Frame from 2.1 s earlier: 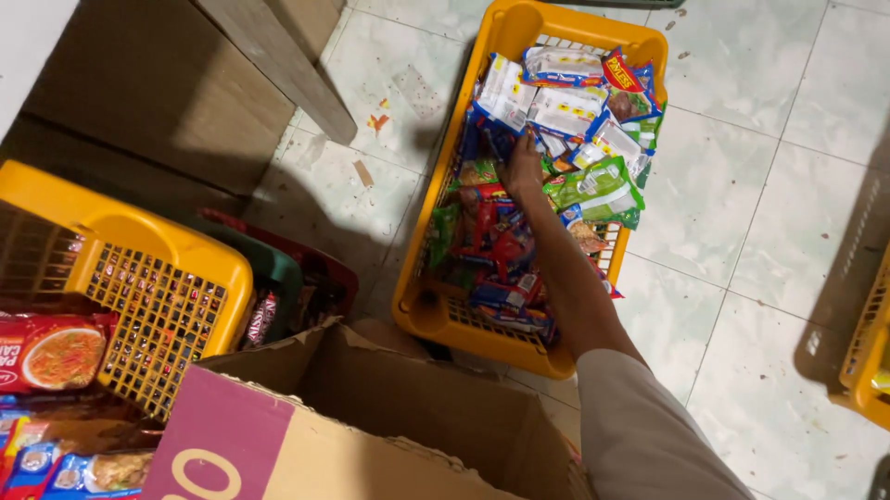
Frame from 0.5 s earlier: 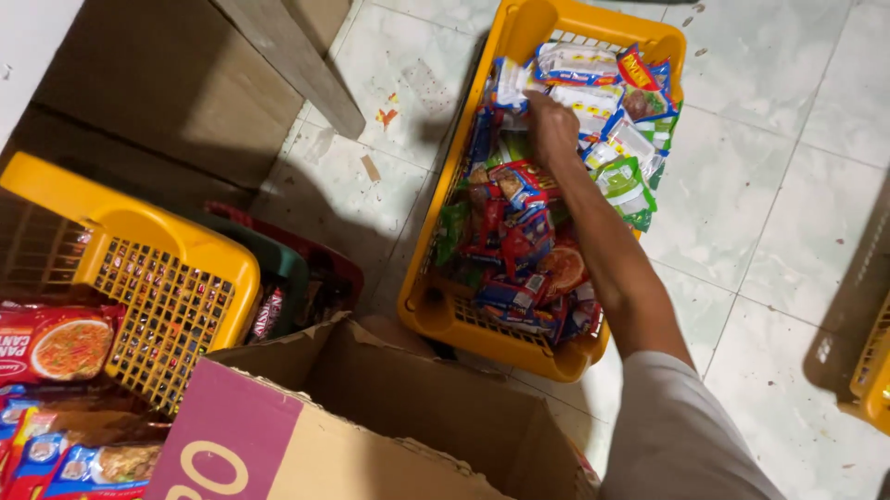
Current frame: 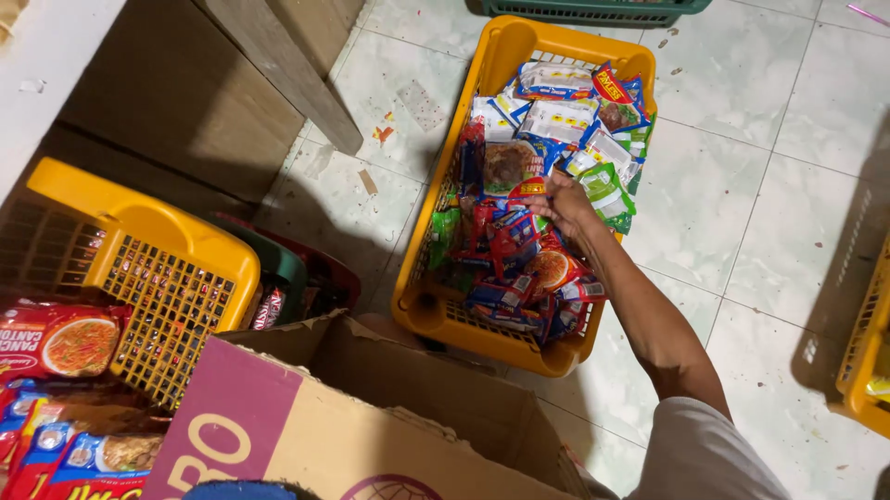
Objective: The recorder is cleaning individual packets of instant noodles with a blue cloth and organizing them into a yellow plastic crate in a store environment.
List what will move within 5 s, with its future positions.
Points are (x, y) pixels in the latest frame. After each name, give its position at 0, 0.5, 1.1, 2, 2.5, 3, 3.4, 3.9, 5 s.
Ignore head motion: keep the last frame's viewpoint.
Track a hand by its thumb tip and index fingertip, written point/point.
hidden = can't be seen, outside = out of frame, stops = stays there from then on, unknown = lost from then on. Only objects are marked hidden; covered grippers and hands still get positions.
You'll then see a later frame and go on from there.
blue Payless instant mami noodle packet: (512, 167) (445, 171) outside outside outside outside outside outside outside
blue cloth: (243, 492) (243, 492) (243, 492) outside outside outside outside outside outside
right hand: (551, 179)/(541, 175) (491, 171)/(474, 172) (236, 494)/(194, 478) outside outside outside outside outside outside

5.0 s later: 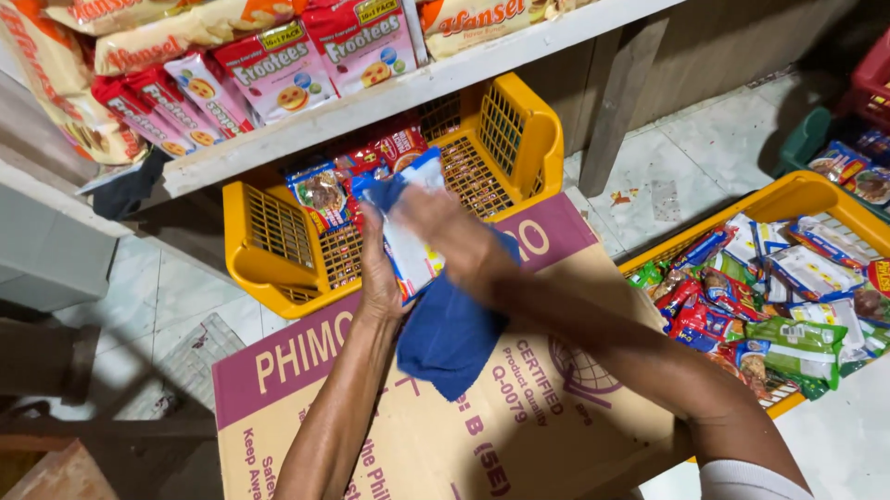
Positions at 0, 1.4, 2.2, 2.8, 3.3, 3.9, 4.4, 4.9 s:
blue Payless instant mami noodle packet: (407, 229) (413, 244) (413, 207) (357, 210) (343, 205) (411, 188) (377, 181) (373, 179)
left hand: (364, 209)/(410, 191) (347, 210)/(376, 191) (428, 213)/(420, 206) (319, 208)/(356, 188) (314, 204)/(339, 185) (394, 206)/(368, 175) (385, 212)/(385, 206) (344, 207)/(366, 183)
right hand: (427, 241)/(393, 217) (424, 245)/(394, 225) (451, 189)/(449, 158) (419, 258)/(386, 249) (430, 243)/(394, 235) (425, 231)/(432, 180) (461, 191)/(453, 160) (439, 225)/(401, 209)

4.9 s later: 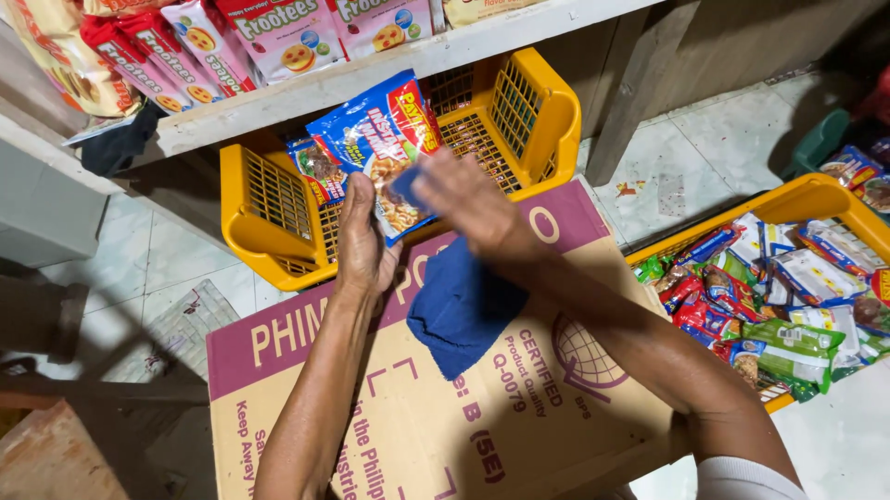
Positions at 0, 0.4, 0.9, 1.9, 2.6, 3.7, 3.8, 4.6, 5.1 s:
blue Payless instant mami noodle packet: (381, 153) (408, 160) (403, 168) (365, 153) (431, 194) (422, 178) (422, 182) (371, 125) (310, 174)
blue cloth: (463, 299) (459, 302) (472, 302) (501, 336) (508, 323) stops
left hand: (349, 181)/(373, 157) (389, 191)/(401, 175) (393, 190)/(397, 184) (346, 171)/(342, 156) (451, 221)/(432, 176) (389, 182)/(390, 175) (379, 181)/(389, 177) (349, 140)/(330, 104) (300, 176)/(289, 172)
right hand: (450, 203)/(411, 184) (441, 205)/(403, 185) (454, 197)/(418, 183) (456, 291)/(441, 282) (454, 188)/(431, 141) (456, 188)/(454, 162) (455, 192)/(453, 165) (403, 157)/(408, 149) (330, 173)/(328, 157)

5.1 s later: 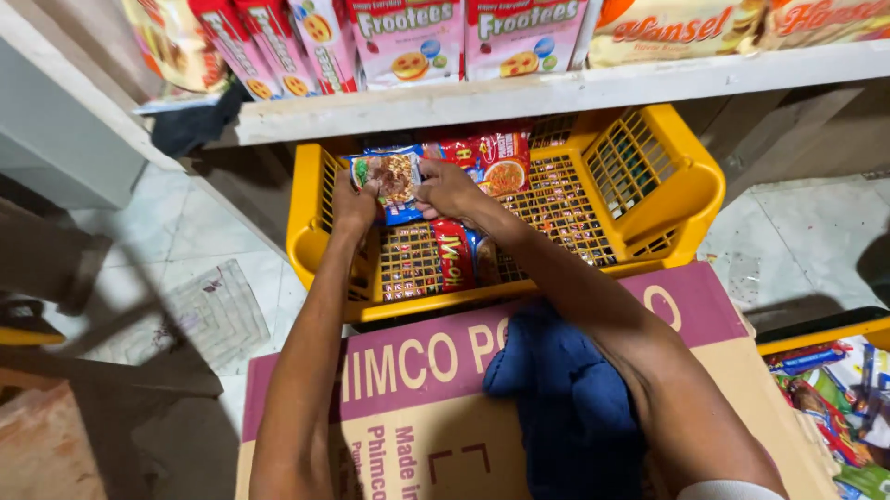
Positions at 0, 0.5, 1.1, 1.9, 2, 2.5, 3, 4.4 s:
blue Payless instant mami noodle packet: (391, 185) (391, 194) (405, 207) (409, 216) (406, 204) (402, 212) (405, 210) (412, 210)
left hand: (378, 184)/(366, 175) (376, 195)/(367, 189) (385, 205)/(380, 200) (405, 213)/(390, 201) (402, 204)/(389, 189) (391, 222)/(380, 210) (385, 210)/(371, 181) (392, 210)/(386, 201)
right hand: (417, 192)/(416, 172) (426, 194)/(419, 176) (445, 198)/(436, 190) (442, 202)/(431, 197) (440, 201)/(430, 196) (439, 198)/(427, 196) (441, 201)/(430, 199) (440, 211)/(432, 210)

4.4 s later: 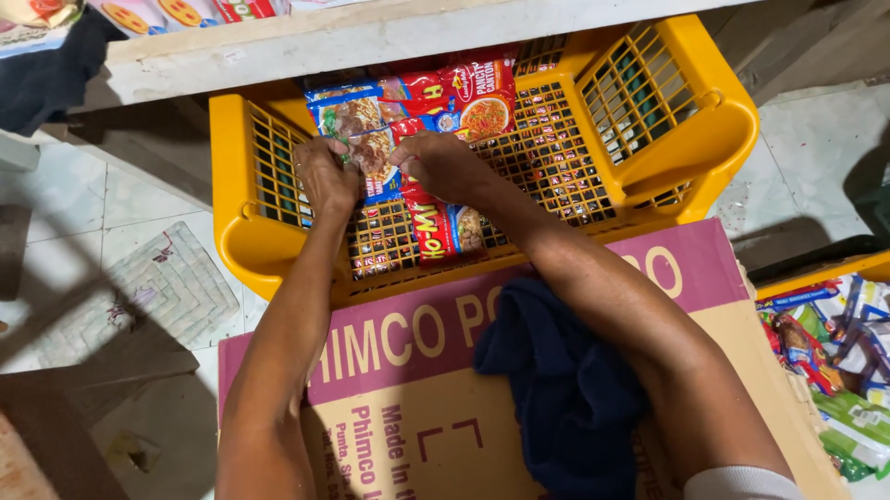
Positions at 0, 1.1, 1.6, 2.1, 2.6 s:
blue Payless instant mami noodle packet: (373, 164) (367, 164) (361, 161) (353, 154) (371, 163)
left hand: (349, 164)/(340, 153) (349, 155)/(329, 154) (325, 168)/(314, 164) (315, 171)/(297, 163) (337, 168)/(332, 171)

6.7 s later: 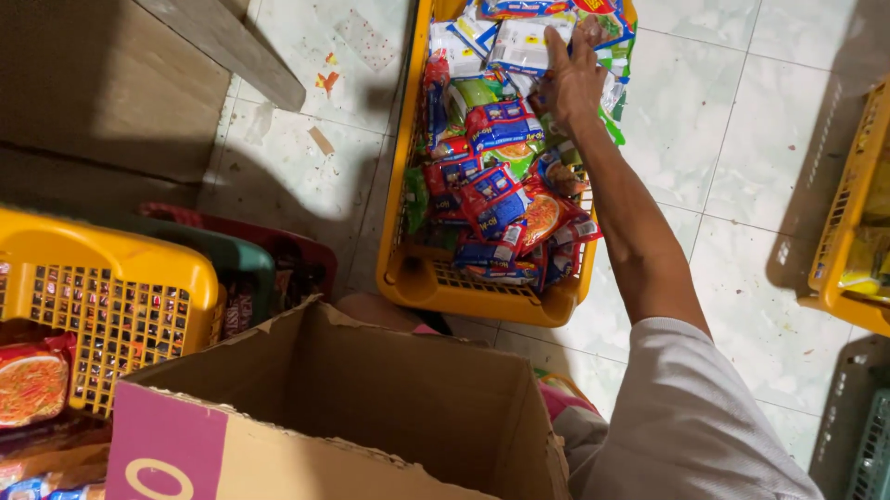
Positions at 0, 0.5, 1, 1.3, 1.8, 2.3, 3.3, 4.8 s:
blue Payless instant mami noodle packet: (528, 47) (524, 59) (513, 88) (428, 73) outside outside outside outside
blue cloth: hidden hidden outside outside outside outside (342, 490) outside
right hand: (551, 85)/(549, 30) (549, 75)/(547, 78) (534, 107)/(532, 110) (489, 93)/(477, 117) outside outside outside outside

